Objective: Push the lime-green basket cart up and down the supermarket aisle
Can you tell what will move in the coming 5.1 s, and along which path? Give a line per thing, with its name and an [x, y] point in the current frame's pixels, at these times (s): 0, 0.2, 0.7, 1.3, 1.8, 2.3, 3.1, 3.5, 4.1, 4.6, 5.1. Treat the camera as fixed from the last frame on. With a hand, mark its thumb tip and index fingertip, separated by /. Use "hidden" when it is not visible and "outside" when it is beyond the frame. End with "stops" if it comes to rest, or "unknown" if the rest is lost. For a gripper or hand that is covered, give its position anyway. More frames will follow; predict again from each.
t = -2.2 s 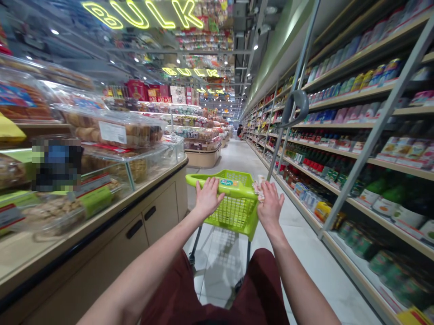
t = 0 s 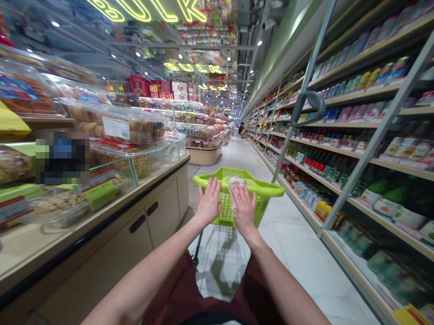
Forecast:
crumpled white wiping cloth: [235, 184] [233, 185] [242, 191] [242, 192] [248, 182] [256, 193] [227, 178] [246, 184] [238, 184] [245, 185] [215, 179]
left hand: [217, 201]/[219, 183] [219, 202]/[221, 184] [233, 202]/[231, 187] [244, 204]/[244, 196] [237, 189]/[245, 178] [244, 198]/[254, 189] [223, 190]/[230, 178] [239, 197]/[248, 187] [228, 194]/[238, 185] [237, 197]/[246, 187] [211, 191]/[217, 179]
right hand: [239, 205]/[231, 190] [240, 204]/[231, 190] [246, 203]/[248, 189] [250, 202]/[247, 196] [257, 198]/[259, 191] [263, 197]/[256, 190] [265, 203]/[268, 191] [258, 203]/[263, 191] [267, 203]/[270, 200] [263, 205]/[264, 196] [265, 203]/[263, 194]

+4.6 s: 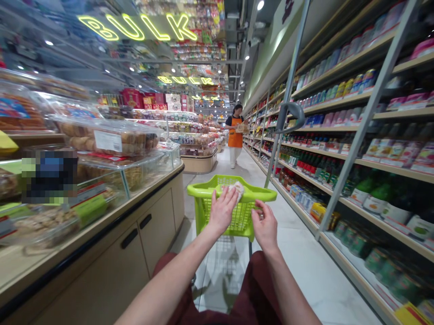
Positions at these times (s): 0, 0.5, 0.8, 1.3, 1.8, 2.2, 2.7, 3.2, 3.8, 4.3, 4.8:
crumpled white wiping cloth: [237, 191] [207, 187] [231, 190] [213, 185] [188, 182] [221, 186] [241, 187] [254, 189] [258, 189] [273, 189] [240, 179]
left hand: [230, 204]/[238, 193] [204, 199]/[210, 187] [223, 201]/[230, 191] [209, 197]/[216, 186] [184, 193]/[191, 183] [217, 200]/[223, 186] [213, 196]/[212, 185] [209, 197]/[208, 189] [213, 204]/[218, 189] stops
right hand: [254, 210]/[255, 201] [256, 208]/[254, 199] [249, 206]/[248, 195] [248, 207]/[246, 195] [248, 209]/[244, 196] [238, 202]/[238, 190] [247, 198]/[245, 185] [259, 199]/[253, 186] [264, 198]/[257, 186] [276, 195]/[271, 186] [248, 191]/[242, 178]

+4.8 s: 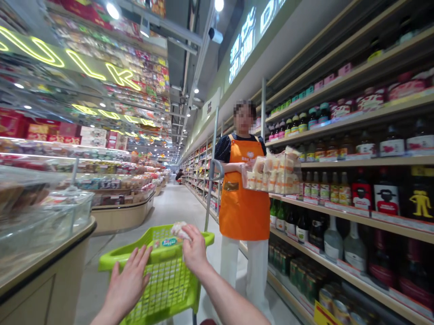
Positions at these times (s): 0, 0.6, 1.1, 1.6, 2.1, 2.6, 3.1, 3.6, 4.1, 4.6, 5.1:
lime-green basket cart: [161, 274] [151, 265] [152, 263] [153, 262] [151, 265] [150, 277] [152, 281] stops
crumpled white wiping cloth: [180, 230] [191, 238] [193, 237] [193, 237] [193, 237] [194, 236] [195, 237] [185, 237] [195, 237] [193, 236] [196, 239]
left hand: [142, 272]/[150, 249] [132, 276]/[143, 249] [132, 277]/[145, 249] [131, 279]/[144, 250] [132, 278]/[144, 250] [132, 280]/[145, 250] [132, 283]/[146, 250] [133, 284]/[147, 251] [136, 283]/[148, 252] [133, 285]/[146, 252] [133, 286]/[147, 251]
right hand: [189, 242]/[182, 229] [198, 244]/[190, 237] [198, 244]/[190, 238] [199, 244]/[190, 238] [198, 244]/[190, 239] [201, 245]/[193, 235] [204, 245]/[196, 234] [190, 246]/[185, 235] [204, 253]/[198, 234] stops

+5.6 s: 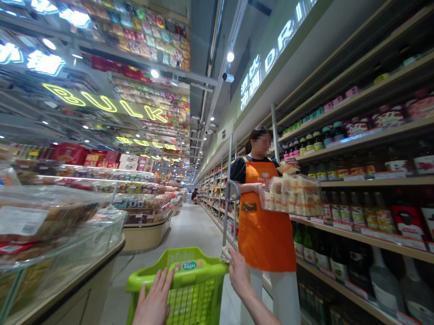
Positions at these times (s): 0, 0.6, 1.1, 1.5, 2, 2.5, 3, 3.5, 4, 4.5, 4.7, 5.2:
lime-green basket cart: [178, 288] [177, 299] [178, 301] [179, 298] [179, 294] stops
left hand: [157, 304]/[172, 270] [157, 305]/[172, 269] [159, 304]/[173, 270] [161, 301]/[173, 270] stops
right hand: [234, 266]/[227, 250] [233, 268]/[225, 254] [235, 269]/[227, 253] [232, 267]/[226, 253] [226, 267]/[218, 255] [227, 273]/[219, 254] stops

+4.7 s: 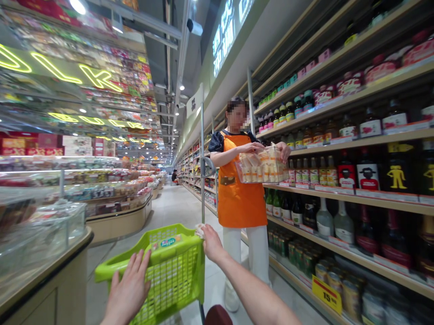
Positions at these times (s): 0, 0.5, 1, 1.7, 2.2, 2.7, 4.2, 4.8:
crumpled white wiping cloth: [200, 230] [199, 231] [200, 231] [200, 231] [204, 230] [206, 227] [187, 234] [202, 229]
right hand: [207, 242]/[198, 228] [207, 242]/[199, 228] [208, 243]/[199, 229] [208, 242]/[200, 228] [211, 239]/[205, 227] [210, 235]/[207, 224] [196, 249]/[186, 234] [207, 242]/[199, 231]

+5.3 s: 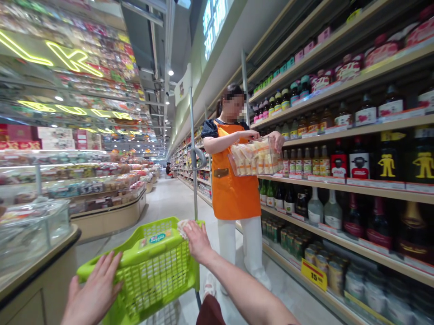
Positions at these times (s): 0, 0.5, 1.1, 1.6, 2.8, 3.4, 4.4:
crumpled white wiping cloth: [183, 227] [174, 231] [195, 221] [197, 222] [197, 222] [199, 221] [181, 229]
right hand: [191, 242]/[182, 229] [181, 247]/[171, 234] [203, 234]/[195, 222] [205, 234]/[197, 221] [205, 235]/[197, 221] [207, 233]/[199, 220] [189, 240]/[177, 233]

